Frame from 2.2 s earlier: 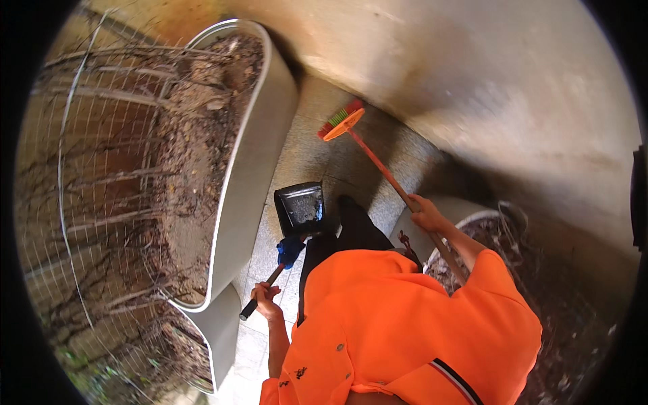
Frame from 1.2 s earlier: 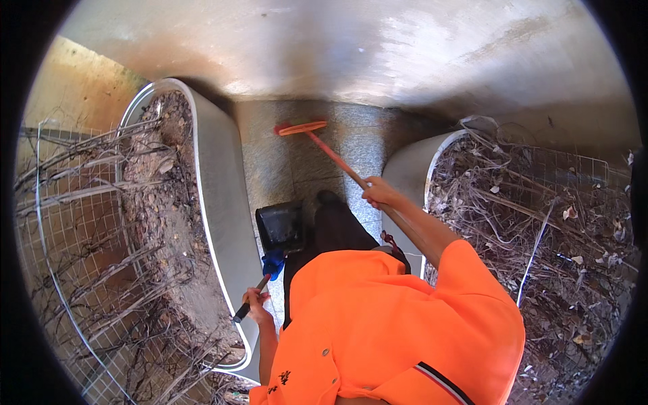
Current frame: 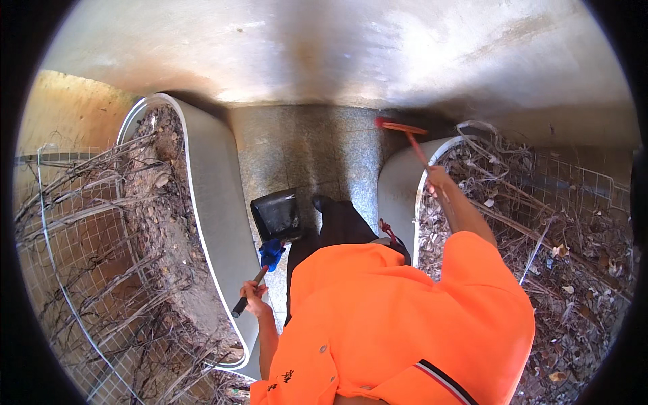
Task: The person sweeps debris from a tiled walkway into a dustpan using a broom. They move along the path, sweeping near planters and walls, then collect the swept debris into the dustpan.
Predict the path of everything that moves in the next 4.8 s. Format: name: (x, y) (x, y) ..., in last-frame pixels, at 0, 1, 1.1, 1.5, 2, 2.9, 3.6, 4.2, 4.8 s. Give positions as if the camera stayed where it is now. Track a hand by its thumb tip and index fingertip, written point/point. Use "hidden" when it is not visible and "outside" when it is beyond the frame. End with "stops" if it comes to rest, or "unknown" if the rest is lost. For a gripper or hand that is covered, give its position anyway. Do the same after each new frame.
orange broom with red and green bristles: (427, 169) (323, 184) (335, 179) (361, 187) (345, 180) (306, 283) (303, 162) (313, 231) (307, 193)
black long-handled dustpan with blue cloth: (275, 229) (269, 260) (270, 257) (272, 247) (273, 257) (308, 330) (300, 306) (297, 310) (296, 302)
left hand: (244, 283)/(252, 288) (256, 315)/(265, 319) (256, 314)/(265, 318) (259, 314)/(267, 316) (268, 321)/(278, 322) (337, 371)/(342, 365) (327, 360)/(333, 353) (323, 365)/(329, 359) (326, 359)/(334, 353)
right hand: (424, 182)/(423, 172) (336, 196)/(325, 186) (348, 195)/(336, 182) (387, 213)/(380, 200) (374, 201)/(365, 192) (320, 275)/(313, 275) (315, 166)/(299, 157) (335, 226)/(320, 232) (326, 188)/(304, 190)

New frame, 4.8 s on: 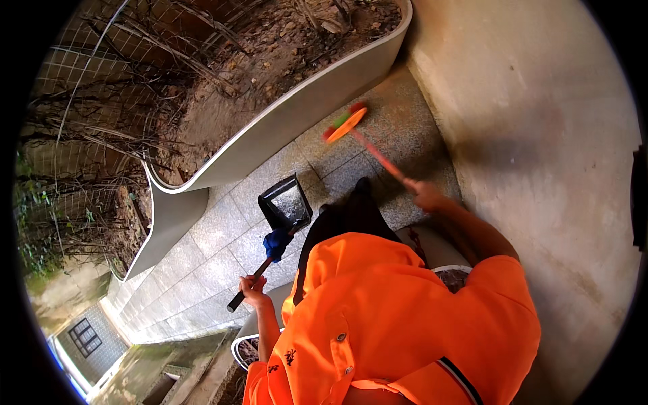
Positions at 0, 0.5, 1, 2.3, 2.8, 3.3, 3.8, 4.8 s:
orange broom with red and green bristles: (403, 180) (399, 189) (425, 196) (428, 211) (426, 209) (359, 208) (398, 190) (396, 169)
black long-handled dustpan with blue cloth: (282, 217) (279, 220) (306, 181) (335, 155) (311, 167) (269, 229) (268, 244) (274, 233)
left hand: (240, 278)/(249, 282) (242, 263)/(249, 266) (275, 179)/(275, 191) (329, 113)/(320, 128) (282, 150)/(280, 164) (222, 270)/(232, 275) (231, 276)/(239, 280) (234, 272)/(242, 277)
right hand: (417, 195)/(405, 176) (414, 207)/(402, 190) (436, 224)/(430, 205) (434, 236)/(431, 215) (434, 238)/(431, 215) (379, 226)/(357, 206) (406, 203)/(396, 191) (405, 184)/(398, 171)

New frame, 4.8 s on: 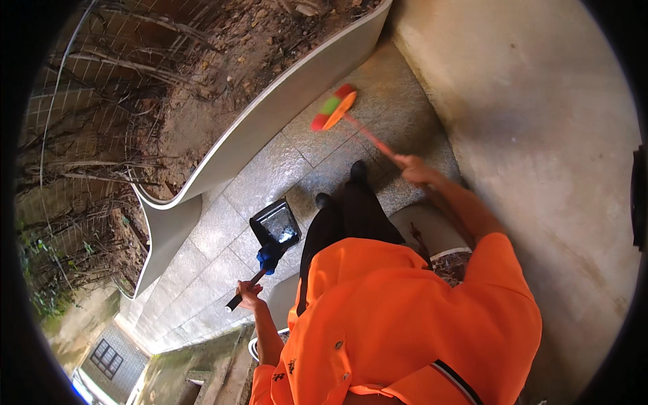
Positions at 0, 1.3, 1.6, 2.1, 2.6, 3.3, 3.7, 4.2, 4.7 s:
orange broom with red and green bristles: (395, 158) (442, 192) (428, 199) (450, 225) (366, 122) (438, 175) (431, 167) (442, 112) (440, 141)
black long-handled dustpan with blue cloth: (273, 235) (312, 190) (319, 183) (293, 197) (271, 221) (293, 195) (292, 193) (297, 201) (284, 203)
left hand: (239, 281)/(248, 285) (242, 217)/(246, 226) (244, 211)/(247, 219) (238, 230)/(244, 237) (233, 270)/(240, 275) (242, 241)/(250, 246) (246, 241)/(253, 246) (252, 251)/(262, 255) (260, 246)/(266, 247)
right hand: (406, 174)/(397, 159) (446, 209)/(445, 194) (430, 219)/(429, 220) (442, 235)/(445, 242) (357, 115)/(358, 111) (442, 202)/(443, 206) (440, 188)/(442, 190) (440, 120)/(444, 126) (448, 168)/(454, 174)

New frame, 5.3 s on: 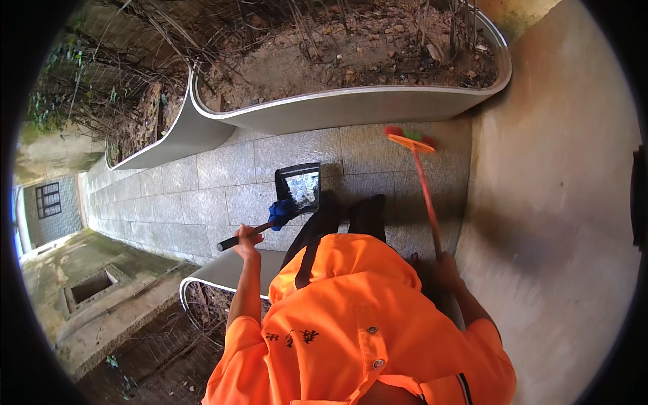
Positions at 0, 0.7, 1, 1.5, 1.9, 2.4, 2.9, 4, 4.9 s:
orange broom with red and green bristles: (433, 223) (364, 199) (462, 196) (391, 210) (329, 197) (242, 179) (154, 179) (113, 199) (102, 197)
black long-handled dustpan with blue cloth: (295, 195) (261, 205) (271, 201) (262, 206) (216, 213) (168, 229) (140, 245) (114, 242) (100, 227)
left hand: (242, 225)/(248, 230) (213, 238)/(221, 242) (223, 239)/(230, 242) (229, 230)/(235, 233) (207, 239)/(214, 241) (173, 255)/(178, 254) (147, 267)/(149, 266) (116, 259)/(117, 258) (99, 244)/(100, 244)
right hand: (432, 263)/(437, 263) (376, 218)/(369, 204) (463, 210)/(461, 197) (404, 255)/(400, 251) (339, 217)/(339, 218) (249, 185)/(252, 186) (162, 173)/(161, 174) (113, 197)/(115, 196) (100, 201)/(102, 201)

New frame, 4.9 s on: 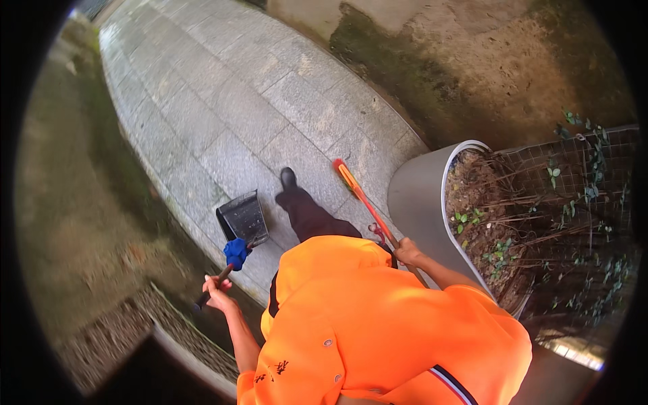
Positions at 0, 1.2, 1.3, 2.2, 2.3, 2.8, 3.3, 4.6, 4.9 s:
orange broom with red and green bristles: (383, 225) (321, 110) (320, 104) (356, 87) (342, 78) (356, 81) (332, 49) (382, 88) (339, 42)
black long-handled dustpan with blue cloth: (241, 229) (226, 42) (235, 37) (311, 17) (309, 15) (295, 8) (291, 11) (296, 18) (288, 20)
left hand: (205, 277)/(215, 280) (179, 47)/(179, 52) (188, 38)/(187, 43) (271, 0)/(269, 4) outside/(270, 2) outside/(261, 2) outside/(258, 2) (261, 4)/(258, 7) (248, 7)/(246, 11)
right hand: (397, 252)/(398, 254) (310, 122)/(309, 127) (309, 113)/(309, 119) (343, 93)/(340, 97) (332, 83)/(329, 89) (345, 86)/(341, 88) (324, 57)/(321, 64) (374, 99)/(372, 100) (341, 54)/(340, 57)

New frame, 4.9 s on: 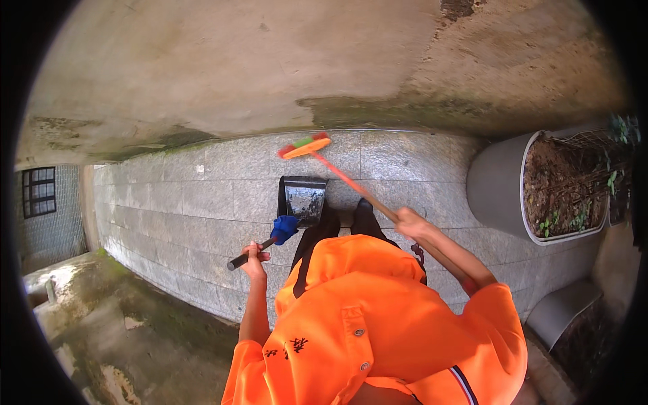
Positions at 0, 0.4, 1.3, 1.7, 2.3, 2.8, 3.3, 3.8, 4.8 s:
orange broom with red and green bristles: (380, 206) (379, 185) (456, 195) (339, 165) (390, 162) (481, 198) (409, 195) (485, 191) (320, 172)
black long-handled dustpan with blue cloth: (298, 209) (287, 216) (291, 203) (274, 217) (272, 226) (286, 207) (292, 208) (290, 210) (266, 234)
left hand: (252, 243)/(255, 247) (242, 255)/(247, 258) (246, 229)/(250, 234) (235, 251)/(240, 254) (237, 251)/(242, 256) (246, 234)/(251, 238) (251, 228)/(255, 232) (254, 226)/(258, 230) (241, 258)/(246, 261)
right hand: (399, 227)/(400, 229) (391, 200)/(394, 202) (481, 220)/(484, 219) (341, 171)/(344, 172) (401, 176)/(403, 167) (483, 210)/(486, 210) (421, 217)/(423, 215) (503, 213)/(506, 212) (337, 182)/(341, 183)

